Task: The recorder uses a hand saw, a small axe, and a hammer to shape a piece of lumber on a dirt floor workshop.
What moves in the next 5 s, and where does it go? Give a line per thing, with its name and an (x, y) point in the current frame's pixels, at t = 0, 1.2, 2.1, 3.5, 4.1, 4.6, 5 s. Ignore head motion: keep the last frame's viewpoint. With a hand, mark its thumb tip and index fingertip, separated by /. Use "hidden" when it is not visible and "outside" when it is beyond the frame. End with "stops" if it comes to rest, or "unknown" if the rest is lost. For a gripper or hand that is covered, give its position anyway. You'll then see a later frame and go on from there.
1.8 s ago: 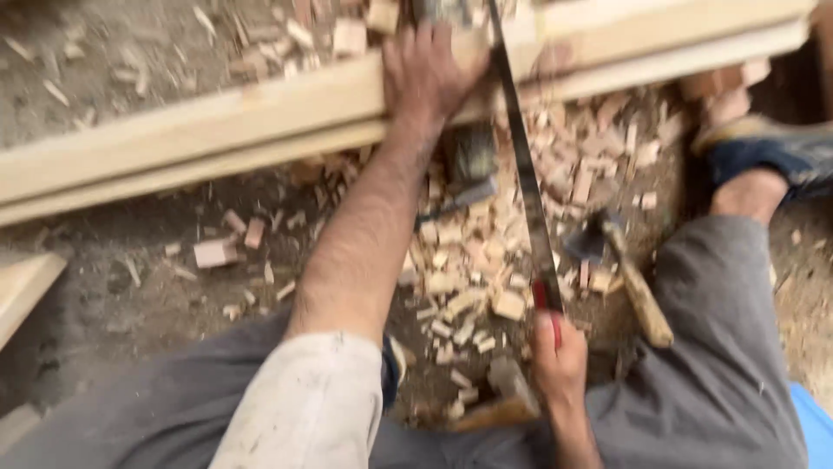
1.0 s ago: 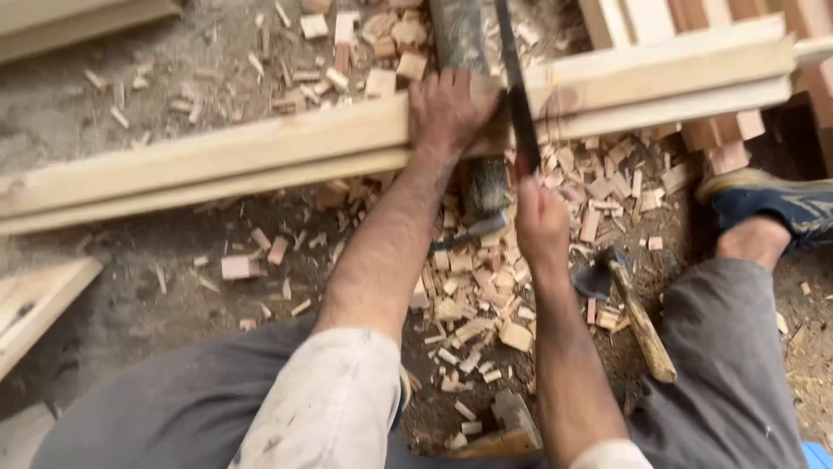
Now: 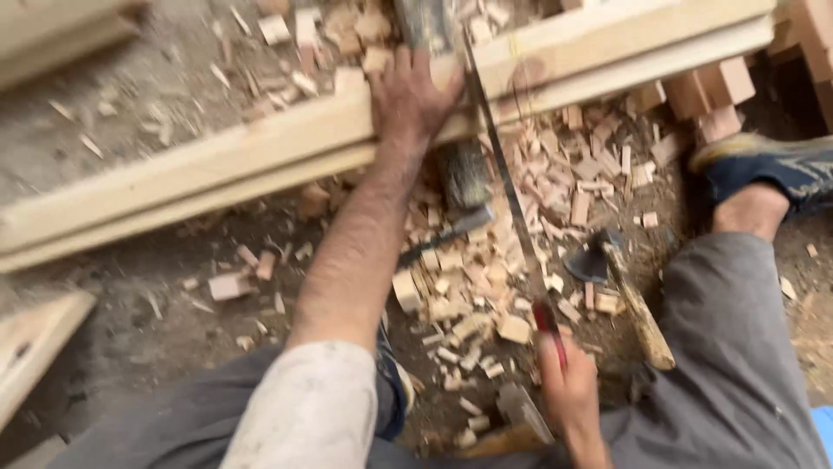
long grooved wooden beam: (349, 130) (342, 121) (367, 134) (413, 184) (427, 160) (446, 129) (468, 106)
hand saw with red handle: (509, 195) (511, 204) (610, 298) (547, 219) (557, 201) stops
left hand: (465, 66)/(425, 48) (461, 44)/(418, 20) (482, 110)/(456, 35) (422, 176)/(399, 112) (443, 152)/(402, 88) (428, 91)/(400, 113) (439, 70)/(397, 89)
right hand: (546, 332)/(539, 338) (540, 343)/(537, 356) (585, 414)/(573, 423) (532, 294)/(534, 289) (638, 270)/(605, 266) (642, 270)/(613, 259) (679, 262)/(630, 251)

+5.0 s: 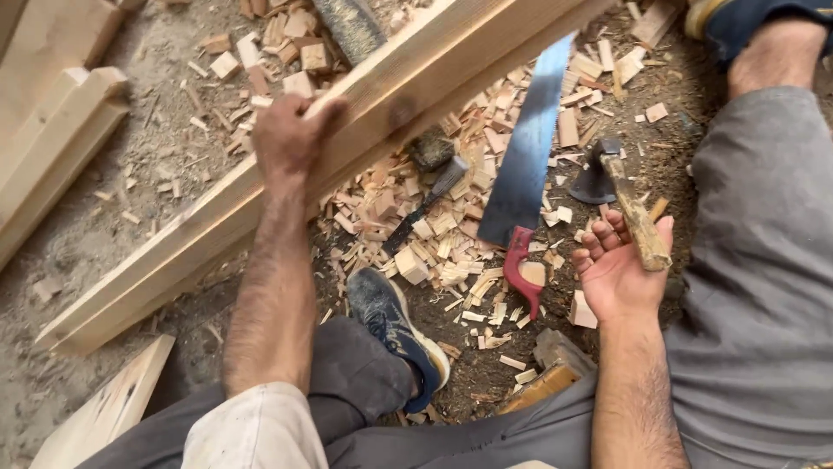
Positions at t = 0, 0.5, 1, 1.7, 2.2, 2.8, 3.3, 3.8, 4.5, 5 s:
long grooved wooden beam: (312, 156) (294, 160) (306, 146) (304, 159) stops
small axe-hammer with wooden handle: (630, 206) (628, 212) (615, 219) (612, 219) (605, 216) (603, 220) (601, 223) (604, 225) (611, 242) (616, 226)
chisel: (427, 203) (427, 203) (427, 203) (433, 192) (368, 90) (367, 70) (344, 80) (364, 73) (393, 49) hidden
left hand: (337, 100)/(316, 127) (397, 95)/(358, 73) (388, 135)/(353, 98) (454, 208)/(434, 188) (412, 91)/(405, 105) (401, 80)/(387, 67) (369, 48)/(348, 43) (381, 54)/(383, 81) (398, 51)/(377, 35) (417, 46)/(404, 36)
right hand: (678, 220)/(614, 220) (668, 223)/(613, 223) (626, 226)/(595, 216) (627, 226)/(597, 220) (618, 222)/(595, 217) (613, 226)/(593, 218) (612, 227)/(593, 218) (614, 225)/(587, 217) (566, 295)/(573, 275) (455, 142)/(484, 138)

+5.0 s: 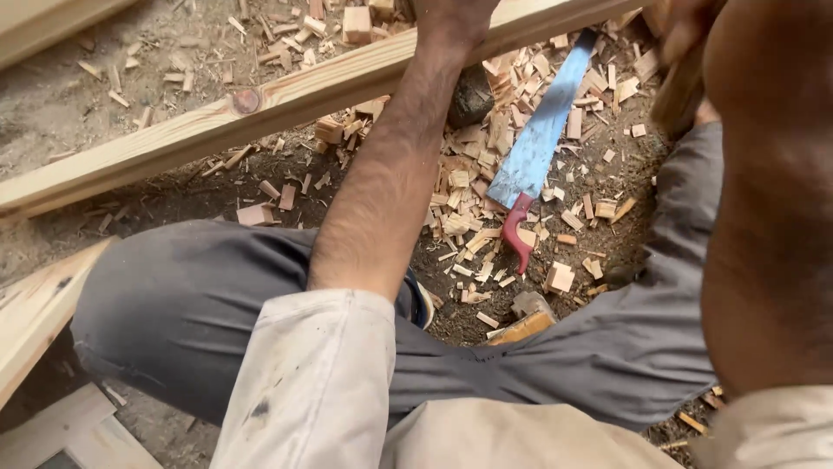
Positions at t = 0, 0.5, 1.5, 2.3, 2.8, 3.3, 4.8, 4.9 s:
long grooved wooden beam: (354, 74) (354, 74) (354, 74) (354, 74) (341, 74) (343, 66) (357, 55) (343, 62)
small axe-hammer with wooden handle: (682, 85) (651, 69) (598, 43) (579, 224) (585, 212) (594, 233) (587, 194) (591, 194)
chisel: hidden hidden hidden (489, 42) (447, 17) outside (421, 131) (421, 131)
left hand: outside outside (506, 2)/(500, 7) (535, 69)/(533, 71) (496, 51)/(506, 53) outside (396, 53)/(409, 12) (407, 52)/(408, 19)
right hand: outside/(604, 10) (607, 15)/(626, 10) (605, 88)/(603, 126) (576, 233)/(559, 255) (584, 230)/(565, 252) (594, 237)/(575, 258) (584, 221)/(567, 235) (578, 216)/(560, 231)

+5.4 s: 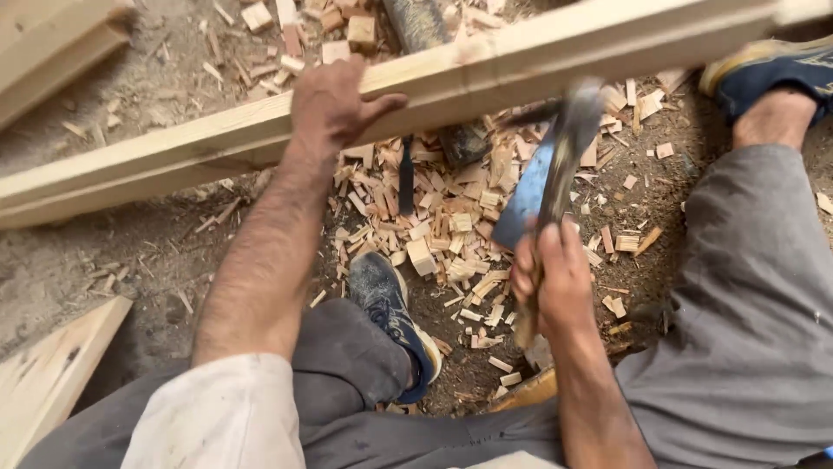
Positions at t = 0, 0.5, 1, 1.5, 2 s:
long grooved wooden beam: (345, 111) (350, 117) (347, 119) (339, 127) (347, 129)
small axe-hammer with wooden handle: (557, 189) (527, 146) (533, 154) (622, 194) (516, 171)
left hand: (404, 99)/(356, 84) (418, 109)/(365, 72) (417, 110)/(367, 78) (414, 112)/(367, 70) (422, 116)/(375, 80)
right hand: (549, 227)/(532, 231) (533, 184)/(502, 198) (528, 177)/(500, 194) (600, 208)/(545, 205) (513, 201)/(492, 219)

